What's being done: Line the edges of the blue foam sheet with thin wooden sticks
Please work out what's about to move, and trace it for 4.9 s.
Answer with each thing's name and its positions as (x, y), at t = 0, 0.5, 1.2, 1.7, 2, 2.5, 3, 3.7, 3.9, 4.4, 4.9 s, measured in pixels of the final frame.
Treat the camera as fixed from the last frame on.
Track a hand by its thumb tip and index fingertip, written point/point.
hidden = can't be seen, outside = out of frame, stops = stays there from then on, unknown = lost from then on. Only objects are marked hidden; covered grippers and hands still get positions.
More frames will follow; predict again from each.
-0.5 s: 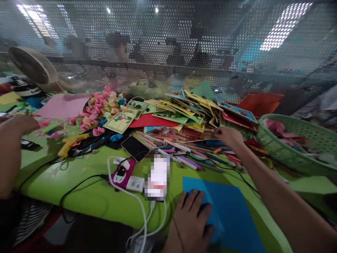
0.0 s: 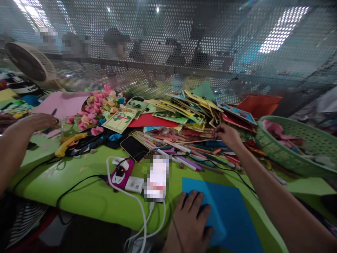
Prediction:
thin wooden stick: hidden hidden hidden (217, 173) (205, 179) (206, 155) (244, 188) (222, 236) (221, 234) (232, 234) (227, 235)
thin wooden stick: hidden hidden hidden (217, 172) (206, 178) (208, 154) (243, 187) (221, 233) (220, 232) (231, 230) (225, 231)
left hand: (214, 232)/(211, 208) (216, 231)/(211, 207) (214, 232)/(213, 208) (201, 164)/(201, 158) (189, 153)/(201, 167) (217, 169)/(220, 184) (235, 205)/(225, 220) outside outside outside (224, 252)/outside
right hand: (218, 133)/(214, 132) (212, 135)/(210, 134) (248, 154)/(248, 155) (236, 186)/(237, 182) (214, 193)/(221, 202) (218, 193)/(214, 194) (255, 180)/(241, 173) (245, 213)/(243, 209) (241, 212)/(240, 208) (242, 204)/(246, 209) (231, 224)/(234, 228)

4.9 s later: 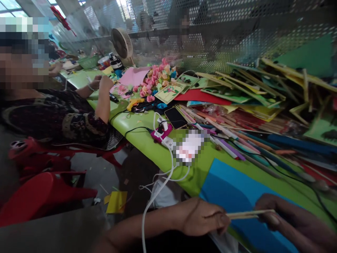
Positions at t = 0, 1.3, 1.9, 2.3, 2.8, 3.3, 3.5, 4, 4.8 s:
thin wooden stick: (247, 216) (261, 203) (269, 198) (254, 206) (281, 178) (267, 179) (264, 181) (258, 175) (252, 164)
thin wooden stick: (247, 213) (260, 200) (268, 195) (254, 204) (285, 177) (271, 177) (267, 179) (264, 173) (258, 165)
left hand: (236, 219)/(220, 235) (235, 204)/(231, 219) (227, 199)/(223, 214) (205, 206)/(202, 221) (162, 222)/(174, 210) (228, 199)/(230, 176) (230, 197)/(229, 175) (234, 196)/(234, 173) (234, 195)/(233, 172)
right hand: (260, 214)/(262, 223) (278, 198)/(273, 198) (303, 195)/(292, 191) (288, 200)/(276, 204) (312, 178)/(308, 183) (300, 188)/(303, 188) (290, 191)/(289, 191) (294, 187)/(291, 189) (270, 177)/(268, 173)

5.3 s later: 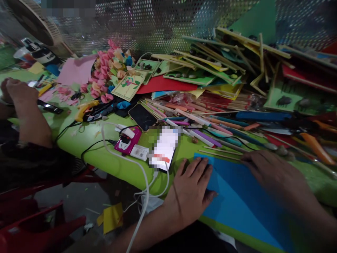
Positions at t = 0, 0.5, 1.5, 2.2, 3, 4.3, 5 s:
thin wooden stick: (225, 157) (222, 161) (231, 161) (227, 162) (225, 157) stops
thin wooden stick: (229, 153) (229, 153) (246, 153) (241, 155) (238, 154) (292, 220) (287, 223)
left hand: (218, 194)/(213, 167) (219, 193)/(212, 167) (214, 184)/(212, 161) (218, 189)/(212, 163) (219, 190)/(212, 163) (216, 183)/(212, 159) (243, 209)/(242, 178)
right hand: (246, 163)/(244, 159) (243, 168)/(240, 165) (285, 158)/(281, 157) (257, 167)/(255, 167) (256, 159)/(255, 159) (304, 242)/(290, 226) (296, 246)/(284, 231)

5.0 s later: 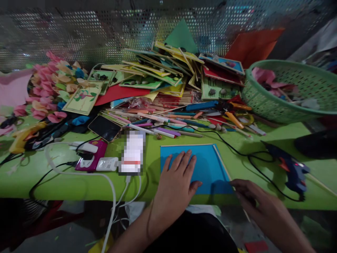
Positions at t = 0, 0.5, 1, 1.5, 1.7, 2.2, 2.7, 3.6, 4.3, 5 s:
thin wooden stick: (230, 179) (227, 180) (223, 179) stops
gray-green pen: (191, 134) (191, 134) (191, 134) (191, 134) (191, 134) (191, 134) (191, 134) (188, 134) (202, 144) (231, 147)
left hand: (201, 181)/(197, 158) (219, 187)/(221, 168) (218, 185)/(221, 168) (219, 185)/(223, 168) (220, 184)/(223, 168) (220, 185)/(224, 167) (221, 187)/(224, 168) (223, 190)/(220, 178) (196, 166)/(197, 146) (217, 189)/(207, 189)
right hand: (237, 192)/(231, 185) (233, 193)/(226, 187) (230, 194)/(224, 188) (237, 194)/(232, 191) (236, 193)/(230, 188) (238, 192)/(231, 188) (236, 192)/(230, 187) (198, 138)/(194, 137) (207, 145)/(207, 145) unknown

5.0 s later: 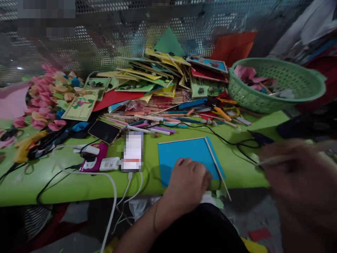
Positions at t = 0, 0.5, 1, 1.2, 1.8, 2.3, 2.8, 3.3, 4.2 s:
gray-green pen: (219, 138) (237, 138) (229, 136) (228, 137) (225, 136) (226, 138) (229, 142) (236, 152) (250, 178)
left hand: (210, 175)/(202, 177) (211, 157)/(209, 154) (211, 157)/(209, 153) (210, 156)/(208, 154) (210, 156)/(207, 155) (209, 155)/(206, 154) (208, 154)/(207, 151) (208, 154)/(211, 148) (211, 154)/(211, 149)

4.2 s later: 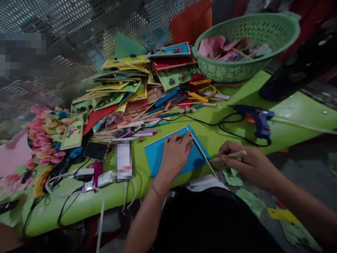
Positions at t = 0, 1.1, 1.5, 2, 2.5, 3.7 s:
thin wooden stick: (166, 137) (166, 137) (166, 137) (166, 137) (166, 137) (156, 144)
gray-green pen: (229, 157) (213, 140) (209, 138) (190, 132) (172, 106) hidden
left hand: (192, 144)/(194, 137) (193, 147)/(195, 141) (192, 149)/(192, 147) (180, 143)/(178, 133) (172, 143)/(172, 137) (178, 143)/(171, 134)
right hand: (220, 157)/(222, 161) (204, 142)/(205, 140) (201, 138)/(205, 138) (183, 131)/(190, 131) (168, 113)/(170, 105) (176, 116)/(176, 115)

